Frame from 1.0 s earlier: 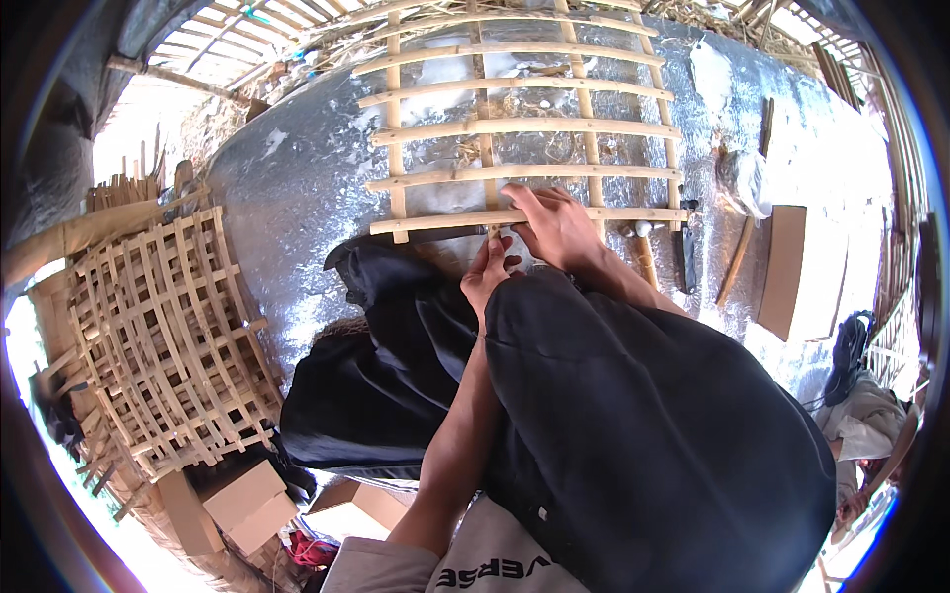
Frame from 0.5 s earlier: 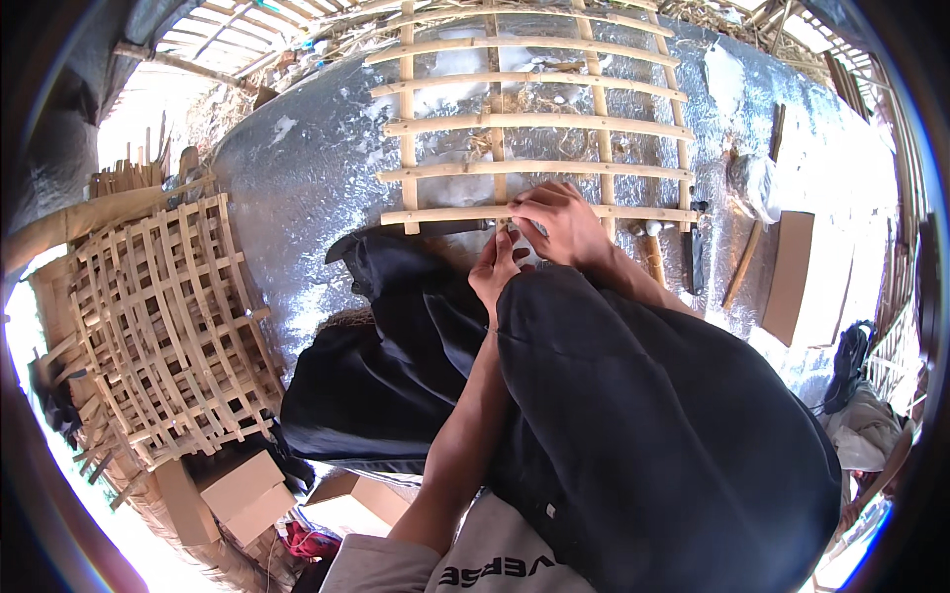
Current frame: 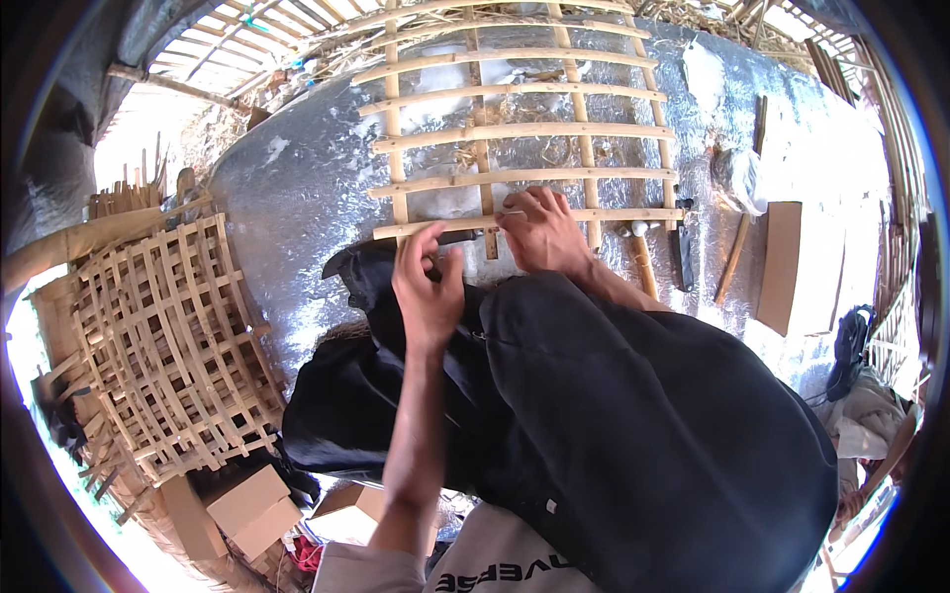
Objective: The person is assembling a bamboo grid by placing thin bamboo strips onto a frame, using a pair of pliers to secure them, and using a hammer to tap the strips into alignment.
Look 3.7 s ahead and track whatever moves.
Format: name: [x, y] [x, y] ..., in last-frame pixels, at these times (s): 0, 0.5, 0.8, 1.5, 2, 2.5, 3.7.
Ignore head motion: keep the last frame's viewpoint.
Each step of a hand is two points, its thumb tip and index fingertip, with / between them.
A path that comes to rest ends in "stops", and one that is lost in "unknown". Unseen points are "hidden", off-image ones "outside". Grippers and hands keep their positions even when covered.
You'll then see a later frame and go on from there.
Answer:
left hand: [459, 249]/[444, 225] [492, 266]/[482, 213] [494, 264]/[484, 212] [480, 223]/[477, 174] [485, 222]/[479, 174] [488, 221]/[486, 184] [475, 229]/[472, 203]
right hand: [513, 231]/[504, 220] [520, 255]/[498, 225] [525, 255]/[503, 229] [522, 261]/[500, 223] [693, 157]/[701, 141] [749, 180]/[748, 177] [657, 191]/[652, 176]

